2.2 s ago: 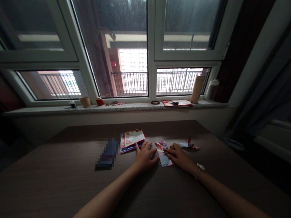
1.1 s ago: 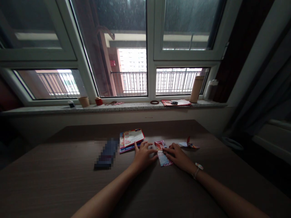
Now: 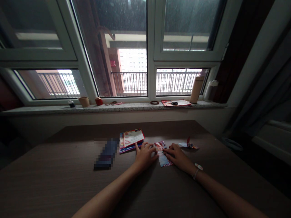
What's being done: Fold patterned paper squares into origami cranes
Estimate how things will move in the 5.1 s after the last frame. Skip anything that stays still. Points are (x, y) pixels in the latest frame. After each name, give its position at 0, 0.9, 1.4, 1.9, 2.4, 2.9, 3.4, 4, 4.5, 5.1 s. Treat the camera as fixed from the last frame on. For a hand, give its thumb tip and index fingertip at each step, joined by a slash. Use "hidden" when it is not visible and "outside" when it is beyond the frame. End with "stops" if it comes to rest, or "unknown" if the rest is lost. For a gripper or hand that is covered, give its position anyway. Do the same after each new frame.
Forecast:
left hand: (158, 156)/(157, 153) (158, 156)/(158, 150) (158, 153)/(159, 147) (160, 155)/(160, 148) (159, 155)/(159, 147) (160, 155)/(160, 148) (159, 155)/(160, 147) (159, 155)/(160, 147) (160, 155)/(160, 147) (156, 154)/(159, 144)
right hand: (166, 154)/(162, 150) (166, 154)/(162, 149) (166, 154)/(162, 150) (166, 155)/(163, 150) (167, 151)/(165, 150) (168, 150)/(165, 144) (167, 151)/(164, 142) (166, 147)/(165, 148) (169, 153)/(164, 148) (167, 152)/(162, 149)

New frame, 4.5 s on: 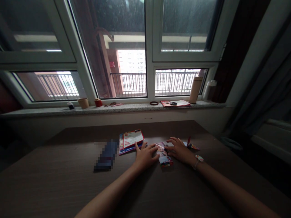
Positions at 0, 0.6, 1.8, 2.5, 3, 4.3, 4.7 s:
left hand: (160, 155)/(159, 148) (156, 154)/(159, 145) (156, 155)/(157, 151) (156, 155)/(157, 151) (153, 153)/(156, 150) (159, 158)/(160, 153) (159, 160)/(161, 151)
right hand: (169, 154)/(164, 148) (167, 153)/(162, 149) (165, 162)/(161, 148) (165, 163)/(161, 148) (165, 163)/(162, 148) (166, 154)/(162, 150) (166, 155)/(164, 154)

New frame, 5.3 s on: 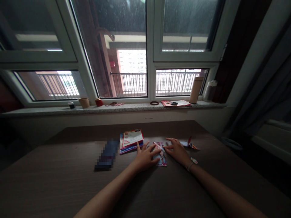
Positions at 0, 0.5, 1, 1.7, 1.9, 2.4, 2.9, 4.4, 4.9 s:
right hand: (165, 148)/(164, 142) (165, 147)/(163, 145) (165, 147)/(163, 141) (164, 149)/(163, 147) (164, 151)/(163, 147) (166, 158)/(163, 148) (166, 160)/(163, 152) (167, 151)/(163, 150) (165, 146)/(163, 146)

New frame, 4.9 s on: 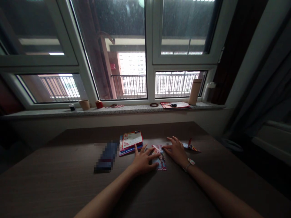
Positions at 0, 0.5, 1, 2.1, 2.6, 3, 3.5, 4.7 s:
patterned origami paper: (161, 157) (160, 157) (158, 157) (157, 152) stops
right hand: (165, 148)/(163, 147) (165, 147)/(163, 145) (164, 153)/(158, 149) (164, 158)/(161, 154) (163, 158)/(160, 159) (162, 155)/(160, 155) (163, 153)/(165, 152) (162, 154)/(159, 151)

